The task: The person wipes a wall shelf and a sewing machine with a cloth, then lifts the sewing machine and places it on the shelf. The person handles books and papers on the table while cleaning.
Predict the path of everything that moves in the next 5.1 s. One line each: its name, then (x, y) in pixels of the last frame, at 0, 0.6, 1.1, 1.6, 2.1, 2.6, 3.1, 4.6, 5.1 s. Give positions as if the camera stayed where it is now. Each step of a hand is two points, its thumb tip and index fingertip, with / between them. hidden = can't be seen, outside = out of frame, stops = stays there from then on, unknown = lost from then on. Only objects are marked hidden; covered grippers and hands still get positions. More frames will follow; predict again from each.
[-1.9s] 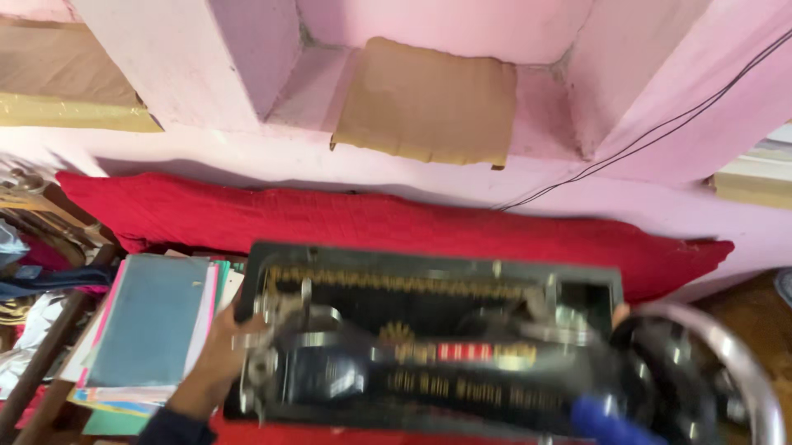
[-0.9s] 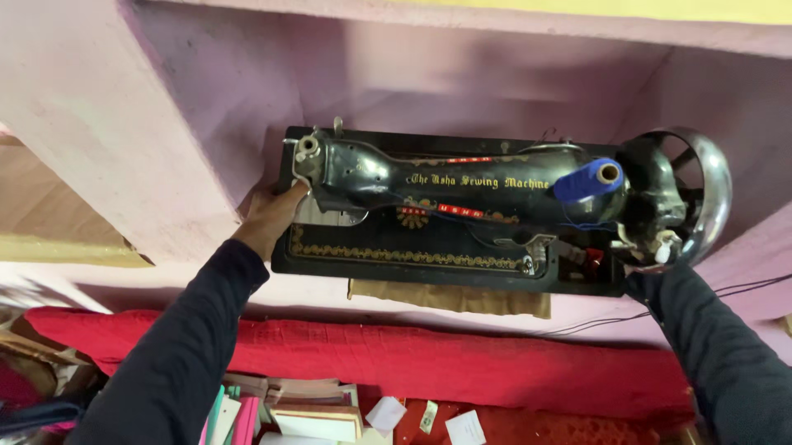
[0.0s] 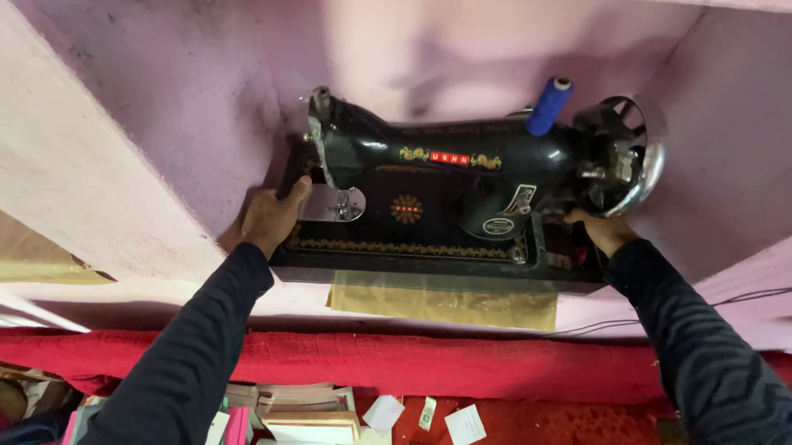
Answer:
black sewing machine: (458, 185) (455, 174) (443, 175) (441, 172) (442, 173) (454, 184) (461, 187) hidden hidden
left hand: (310, 182)/(290, 211) (330, 191)/(289, 180) (330, 204)/(317, 195) (392, 248)/(354, 209) (390, 243)/(358, 204) (402, 245)/(374, 204) (409, 246)/(380, 205) outside/(376, 438) outside
right hand: (573, 213)/(577, 216) (557, 182)/(558, 185) (541, 209)/(552, 204) (456, 244)/(489, 195) (463, 247)/(500, 199) (474, 257)/(513, 211) (480, 259)/(520, 213) outside/(457, 436) outside

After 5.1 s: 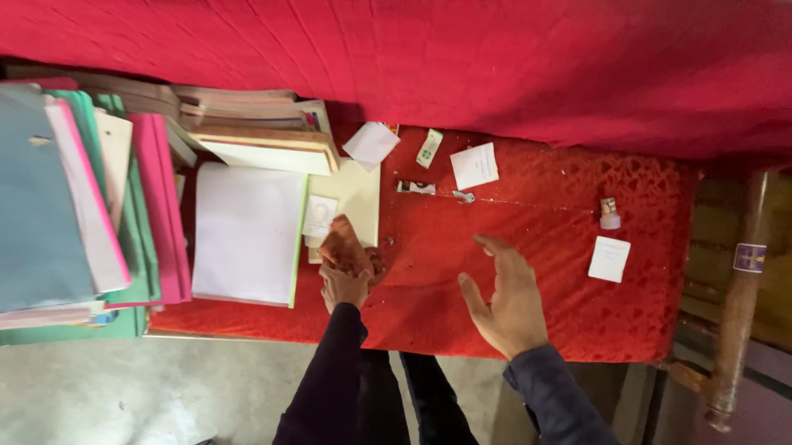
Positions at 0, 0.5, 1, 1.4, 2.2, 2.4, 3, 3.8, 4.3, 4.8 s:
rust-orange cloth: (350, 251) (392, 275) (435, 288) outside hidden hidden hidden hidden hidden hidden
left hand: (368, 272)/(322, 261) (387, 270)/(365, 267) (424, 278)/(429, 269) (495, 331)/(500, 325) outside outside unknown
right hand: (463, 278)/(478, 236) (464, 295)/(476, 257) (463, 308)/(474, 272) (495, 362)/(527, 289) outside outside unknown

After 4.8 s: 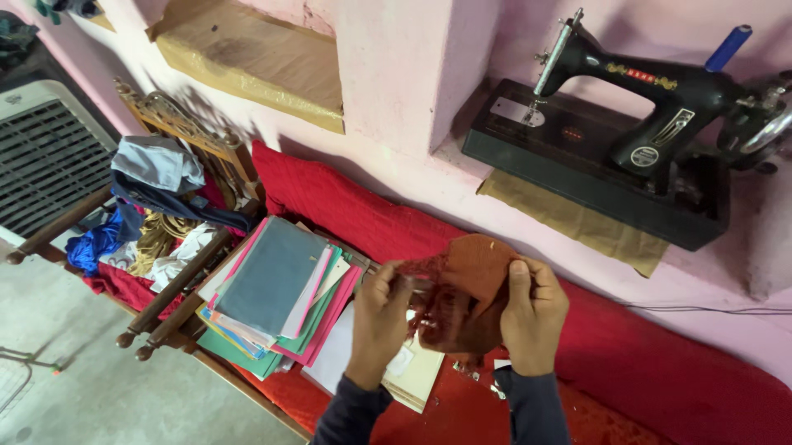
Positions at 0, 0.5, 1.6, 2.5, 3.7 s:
rust-orange cloth: (464, 297) (485, 299) (419, 273) (357, 252) (344, 263)
gray-blue folder bundle: (272, 277) (272, 277) (272, 277) (272, 277) (305, 264)
left hand: (416, 281)/(426, 270) (471, 288)/(477, 291) (401, 257)/(420, 251) (273, 263)/(263, 263) (276, 282)/(270, 277)
right hand: (515, 264)/(505, 257) (516, 272)/(512, 276) (433, 261)/(434, 254) (354, 242)/(365, 236) (341, 259)/(349, 255)

